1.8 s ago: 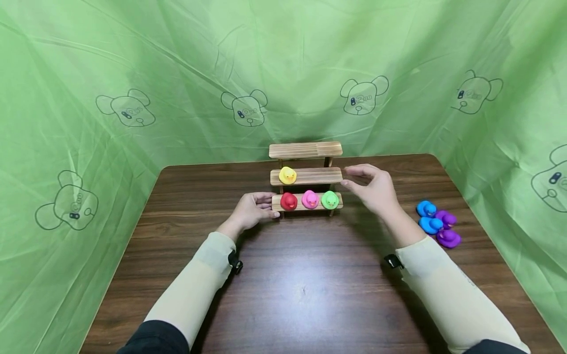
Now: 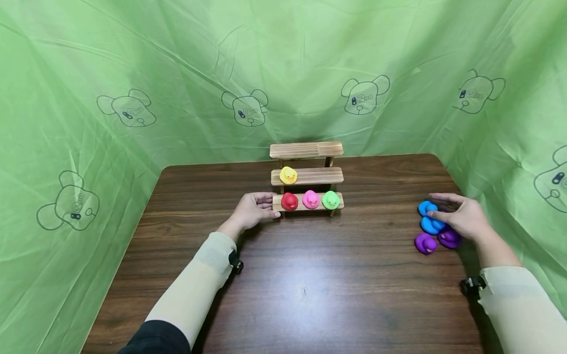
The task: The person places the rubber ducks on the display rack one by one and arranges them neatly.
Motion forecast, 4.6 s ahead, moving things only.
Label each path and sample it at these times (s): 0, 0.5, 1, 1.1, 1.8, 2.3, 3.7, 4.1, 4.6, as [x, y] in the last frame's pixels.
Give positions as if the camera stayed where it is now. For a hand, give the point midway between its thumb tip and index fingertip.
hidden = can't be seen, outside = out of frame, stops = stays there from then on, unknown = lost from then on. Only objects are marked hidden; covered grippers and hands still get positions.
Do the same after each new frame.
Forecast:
blue rubber duck: [427, 208] [427, 207] [427, 207] [427, 207] [427, 205] [417, 194] [347, 173] [331, 173] [317, 173]
right hand: [431, 205] [429, 208] [430, 208] [431, 208] [431, 205] [420, 193] [347, 171] [330, 172] [315, 172]

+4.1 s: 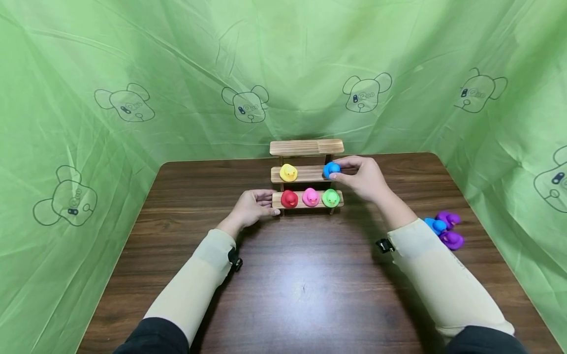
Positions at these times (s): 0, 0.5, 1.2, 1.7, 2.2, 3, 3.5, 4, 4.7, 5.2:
blue rubber duck: [331, 171] [317, 171] [311, 172] stops
purple rubber duck: [448, 219] [448, 219] [448, 219] [448, 219] [448, 219] [448, 219] [448, 219] [446, 219] [446, 217] [448, 208]
right hand: [330, 170] [315, 170] [308, 171] [321, 170] [365, 169] [438, 208] [457, 209] [451, 219] [452, 220] [452, 209]

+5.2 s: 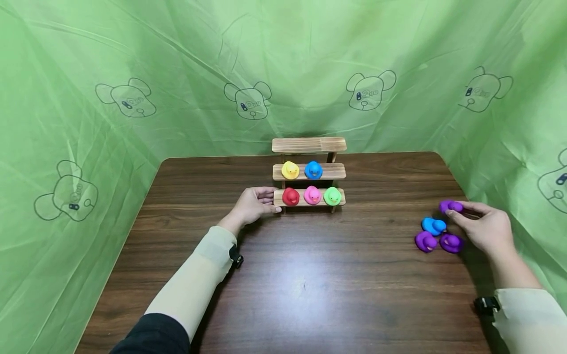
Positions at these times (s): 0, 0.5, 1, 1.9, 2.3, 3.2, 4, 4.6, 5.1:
purple rubber duck: [451, 207] [436, 195] [404, 182] [357, 171] [344, 170] [335, 170] stops
right hand: [455, 209] [440, 196] [405, 181] [357, 171] [343, 169] [333, 170] [385, 178] [429, 196] [439, 218]

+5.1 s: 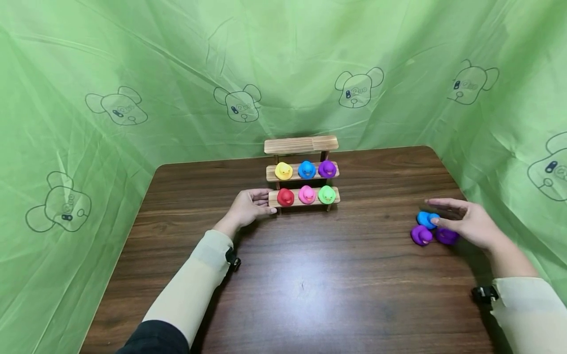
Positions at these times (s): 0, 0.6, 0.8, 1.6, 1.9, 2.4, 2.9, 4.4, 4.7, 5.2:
blue rubber duck: [428, 219] [428, 220] [428, 219] [427, 215] [427, 216] [426, 214] [422, 205] [347, 154] [333, 147] [302, 141]
right hand: [433, 212] [430, 220] [429, 219] [430, 216] [432, 218] [428, 216] [426, 207] [348, 156] [333, 148] [300, 142]

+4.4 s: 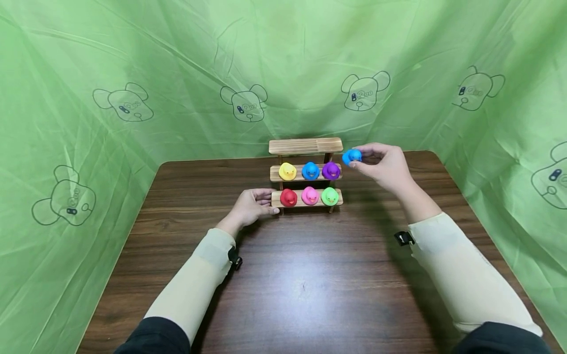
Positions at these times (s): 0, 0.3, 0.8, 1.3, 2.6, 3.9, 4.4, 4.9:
blue rubber duck: [352, 156] [338, 149] [308, 142] [291, 142] stops
right hand: [353, 158] [338, 150] [305, 143] [288, 143] [315, 144] [415, 207] [424, 226] [422, 238]

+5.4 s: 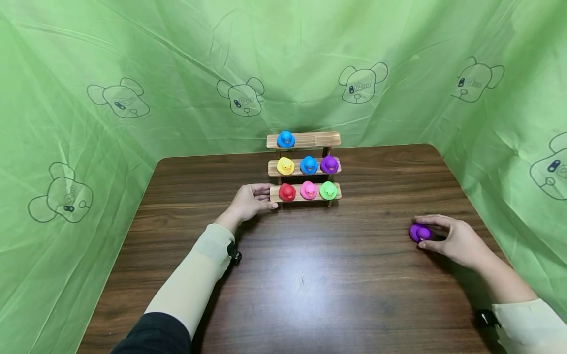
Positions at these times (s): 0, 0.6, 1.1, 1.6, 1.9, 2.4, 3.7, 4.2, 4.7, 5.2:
purple rubber duck: [419, 233] [420, 233] [416, 229] [400, 203] [387, 188] [370, 169] [319, 139] [309, 138] stops
right hand: [418, 234] [418, 237] [416, 231] [401, 204] [387, 189] [370, 168] [316, 138] [306, 135] stops

